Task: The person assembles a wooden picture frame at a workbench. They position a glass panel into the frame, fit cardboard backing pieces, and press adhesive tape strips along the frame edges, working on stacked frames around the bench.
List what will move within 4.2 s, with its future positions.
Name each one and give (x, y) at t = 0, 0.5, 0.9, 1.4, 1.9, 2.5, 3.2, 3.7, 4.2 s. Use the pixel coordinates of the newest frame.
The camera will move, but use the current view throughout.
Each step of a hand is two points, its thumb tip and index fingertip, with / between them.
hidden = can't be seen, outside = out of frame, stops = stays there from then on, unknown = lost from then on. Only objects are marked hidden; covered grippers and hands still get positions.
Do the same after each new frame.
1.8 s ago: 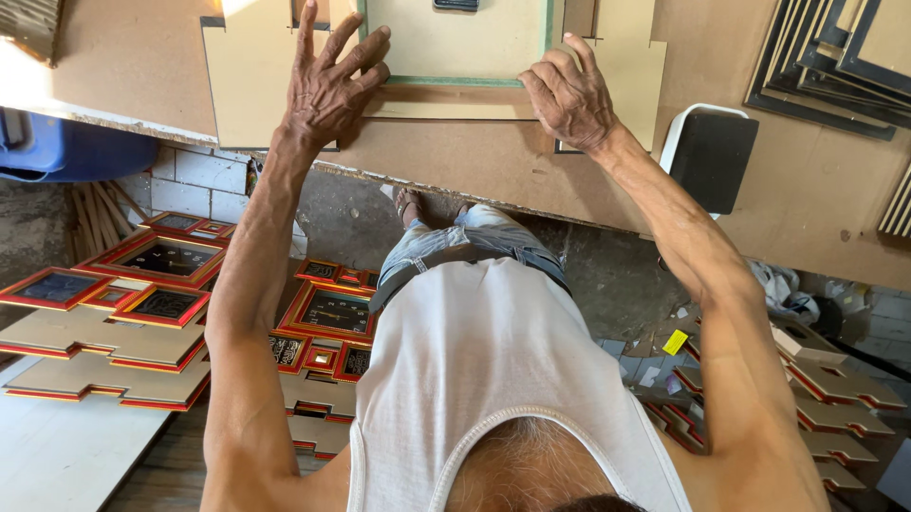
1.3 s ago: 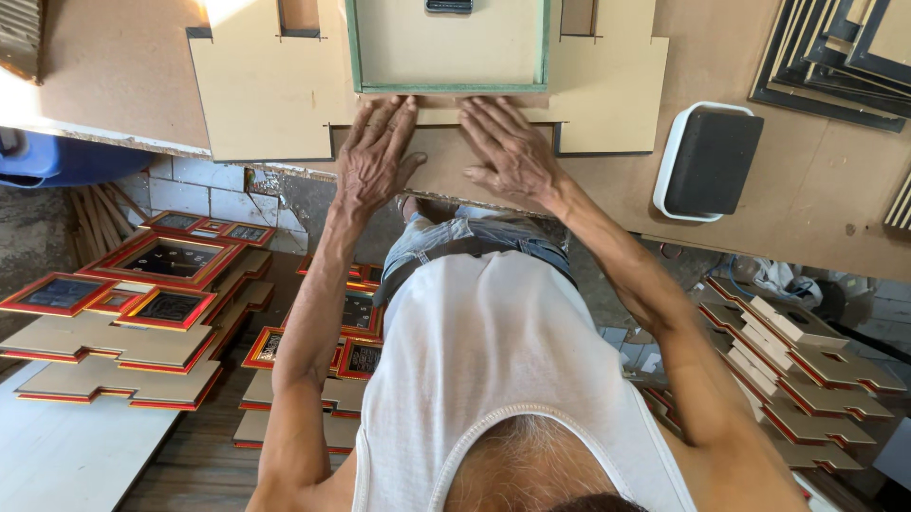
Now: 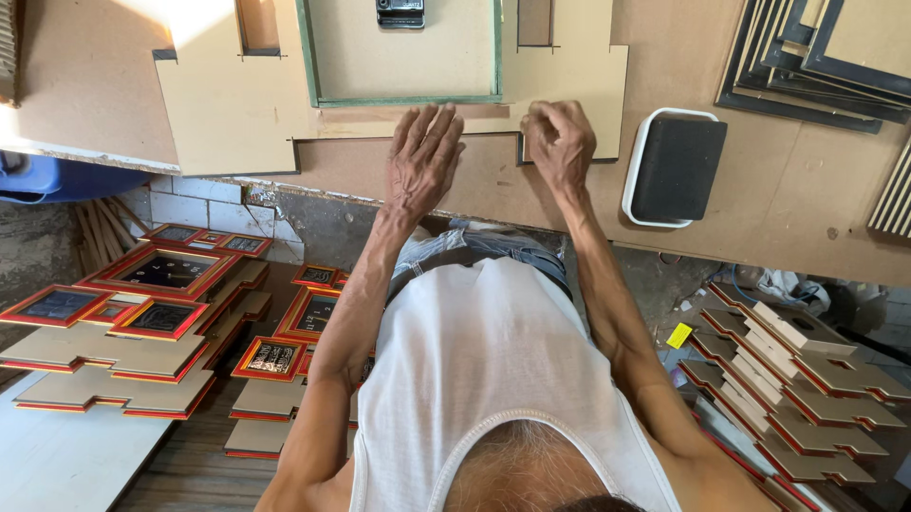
wooden clock frame with green-edged back box: (400, 36) (400, 36) (400, 36) (400, 36) (400, 36) (406, 42) outside (408, 8) (408, 8)
brown paper tape strip: (403, 114) (396, 115) (400, 111) (385, 106) (418, 111) (318, 46) stops
left hand: (460, 145)/(457, 113) (494, 107)/(483, 98) (492, 100)/(504, 85) (488, 89)/(487, 51) (347, 98)/(345, 81) (357, 101)/(314, 55) outside unknown
right hand: (528, 116)/(536, 108) (499, 115)/(505, 104) (545, 86)/(539, 58) (510, 93)/(518, 55) (505, 90)/(515, 69) (577, 65)/(614, 38) (444, 220)/(462, 181) (455, 197)/(467, 170) (408, 236)/(430, 201)

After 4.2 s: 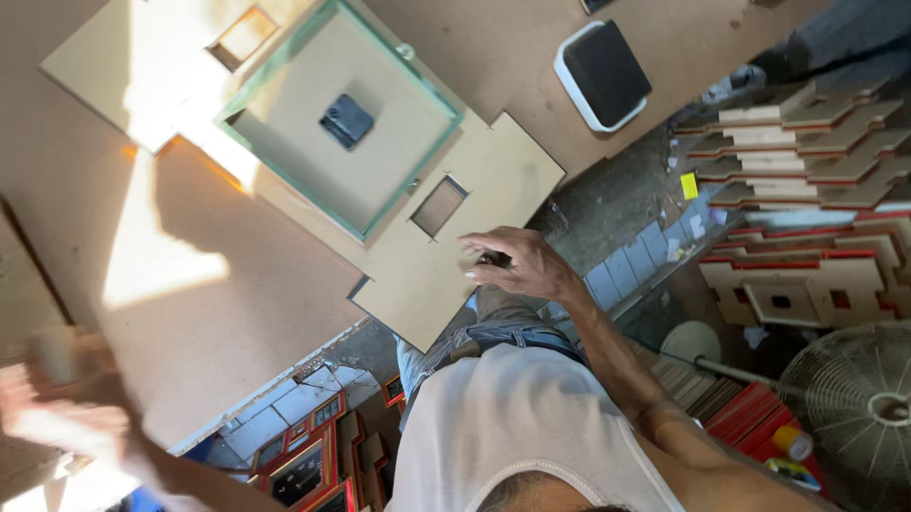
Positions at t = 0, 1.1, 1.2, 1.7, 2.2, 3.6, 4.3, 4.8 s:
brown paper tape strip: (54, 356) (600, 161) (590, 138) (561, 72) (561, 75) (576, 81) (619, 139) (632, 127)
left hand: (72, 334)/(10, 342) (600, 164)/(591, 139) (596, 138)/(591, 105) (588, 125)/(588, 89) (601, 163)/(606, 111) (599, 146)/(590, 62) (589, 169)/(589, 74) (632, 132)/(617, 125)
right hand: (470, 276)/(463, 238) (598, 178)/(600, 164) (596, 145)/(598, 138) (582, 114)/(595, 103) (628, 130)/(640, 118) (596, 128)/(598, 125) (657, 189)/(655, 191) (674, 126)/(685, 115)

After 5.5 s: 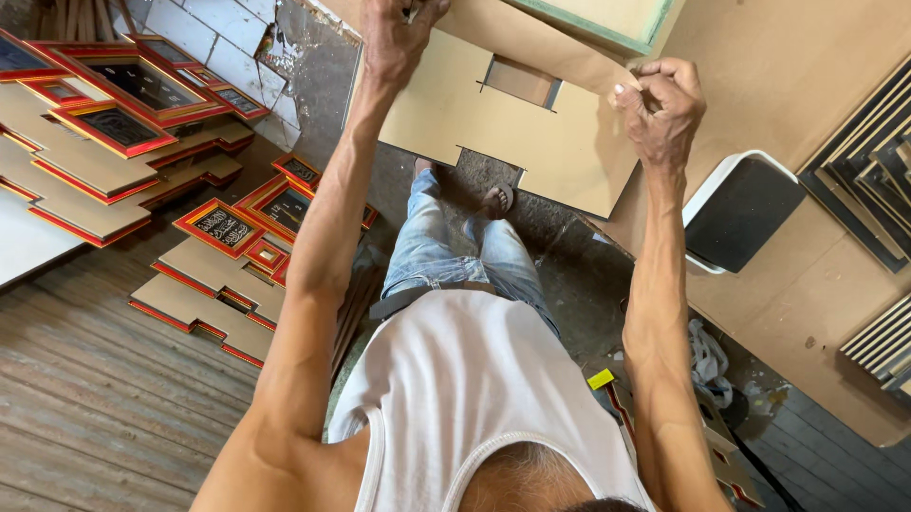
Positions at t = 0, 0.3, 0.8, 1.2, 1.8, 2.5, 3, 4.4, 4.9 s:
brown paper tape strip: (512, 34) (513, 46) (524, 54) (538, 63) (532, 60) (475, 31) (530, 44) (535, 37) (538, 46)
left hand: outside/(433, 5) (443, 11)/(424, 35) (441, 14)/(416, 35) (421, 18)/(398, 56) (417, 15)/(387, 52) (448, 18)/(431, 32) (475, 30)/(473, 2) (448, 25)/outside (478, 106)/(479, 24)
right hand: (619, 86)/(624, 89) (628, 93)/(633, 101) (630, 91)/(637, 98) (635, 90)/(636, 96) (629, 86)/(645, 91) (514, 39)/(522, 17) (594, 84)/(612, 59) (586, 80)/(596, 67) (567, 122)/(586, 80)

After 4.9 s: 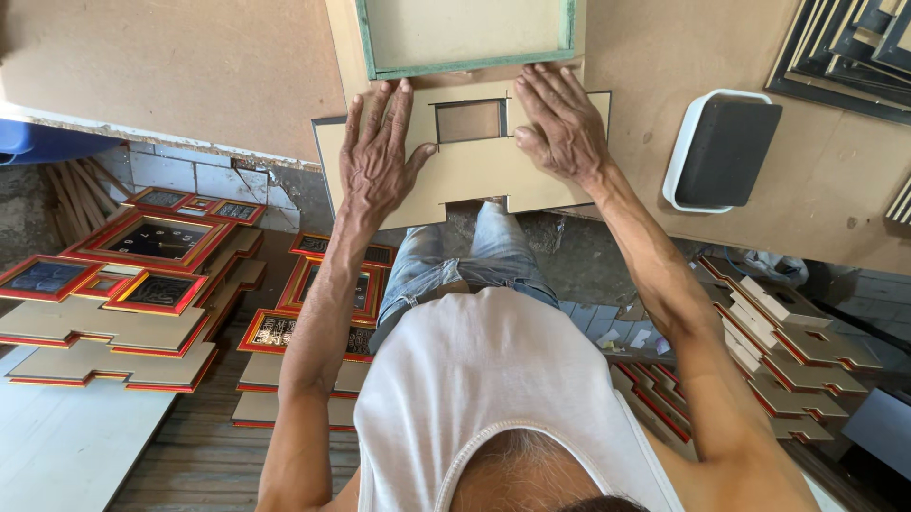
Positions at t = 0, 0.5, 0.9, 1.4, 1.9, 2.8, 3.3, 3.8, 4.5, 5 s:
wooden clock frame with green-edged back box: (467, 50) (467, 50) (467, 50) (467, 50) (467, 50) (467, 50) outside (426, 18) outside (356, 28)
brown paper tape strip: (467, 78) (460, 91) (490, 89) (464, 96) (457, 92) (448, 89) (427, 84) (335, 31) stops
left hand: (437, 151)/(406, 84) (414, 123)/(384, 82) (446, 93)/(437, 65) (523, 88)/(515, 72) (545, 56)/(520, 34) (361, 82)/(339, 55) (369, 60)/(359, 42) unknown
right hand: (524, 125)/(525, 77) (532, 146)/(553, 103) (526, 148)/(537, 115) (544, 97)/(550, 75) (543, 114)/(542, 65) (511, 79)/(554, 27) (524, 89)/(561, 52) (396, 157)/(436, 95) (624, 30)/outside (580, 35)/(543, 12)

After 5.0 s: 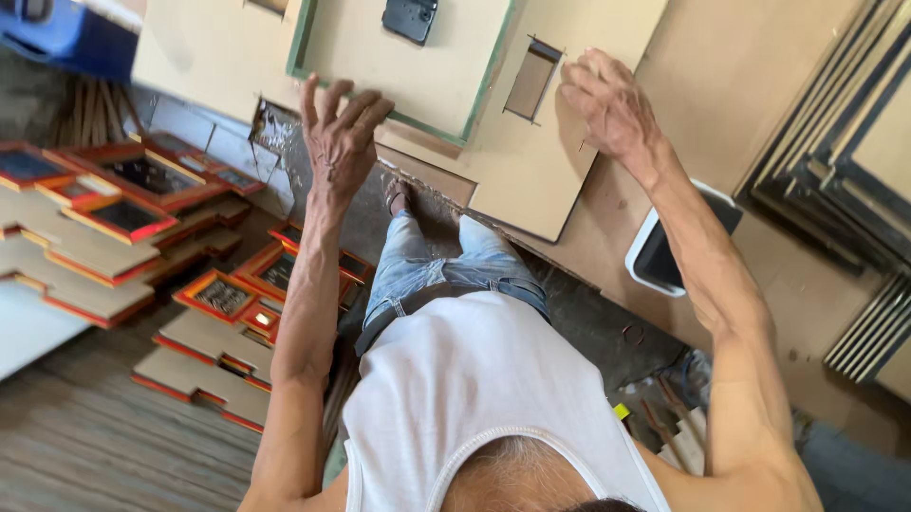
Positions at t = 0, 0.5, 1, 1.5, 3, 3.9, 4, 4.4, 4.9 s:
wooden clock frame with green-edged back box: (406, 40) (470, 44) (415, 142) (286, 339) (263, 280) (289, 281) stops
wooden clock frame with yellow-edged back box: (135, 178) hidden hidden hidden hidden (100, 194) (101, 193) (89, 166) (209, 195)
left hand: (373, 112)/(385, 101) (422, 238)/(422, 224) (382, 316)/(389, 296) outside (471, 391)/(479, 382) (421, 316)/(436, 308) (423, 315)/(437, 307) (352, 325)/(366, 317) (206, 275)/(221, 263)
right hand: (592, 115)/(566, 86) (558, 147)/(504, 116) (492, 264)/(446, 238) (387, 415)/(328, 411) (254, 319)/(247, 307) (57, 201)/(67, 198) (62, 197)/(69, 193) (90, 172)/(81, 169) (310, 185)/(266, 163)

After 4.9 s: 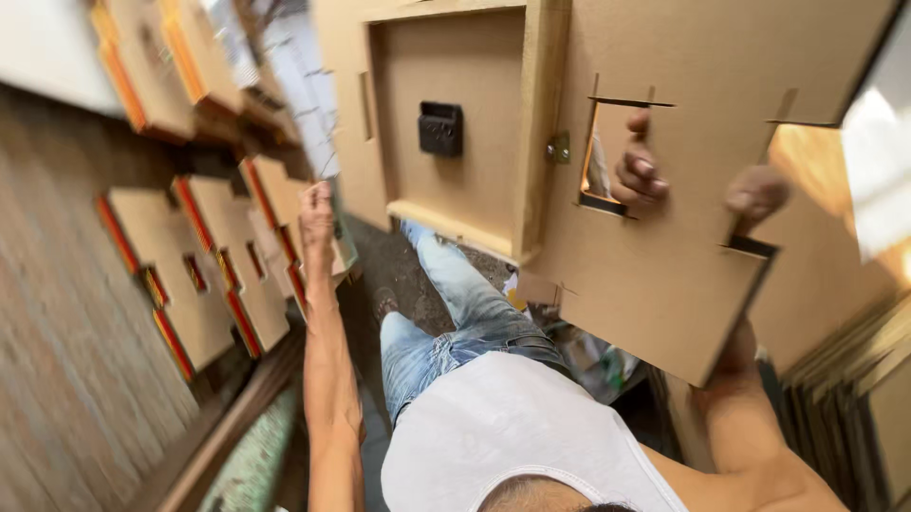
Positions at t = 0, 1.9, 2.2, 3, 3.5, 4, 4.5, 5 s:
wooden clock frame with yellow-edged back box: (477, 135) (724, 175) stops
brown paper tape strip: hidden hidden outside (705, 385) (729, 374) (721, 369) (691, 387) (710, 383)
right hand: (672, 196)/(643, 161) (723, 322)/(735, 322) (710, 312)/(731, 308) (698, 391)/(705, 383) (711, 389)/(723, 388) (704, 385)/(696, 384) (670, 404)/(677, 431) (657, 458)/(663, 476)

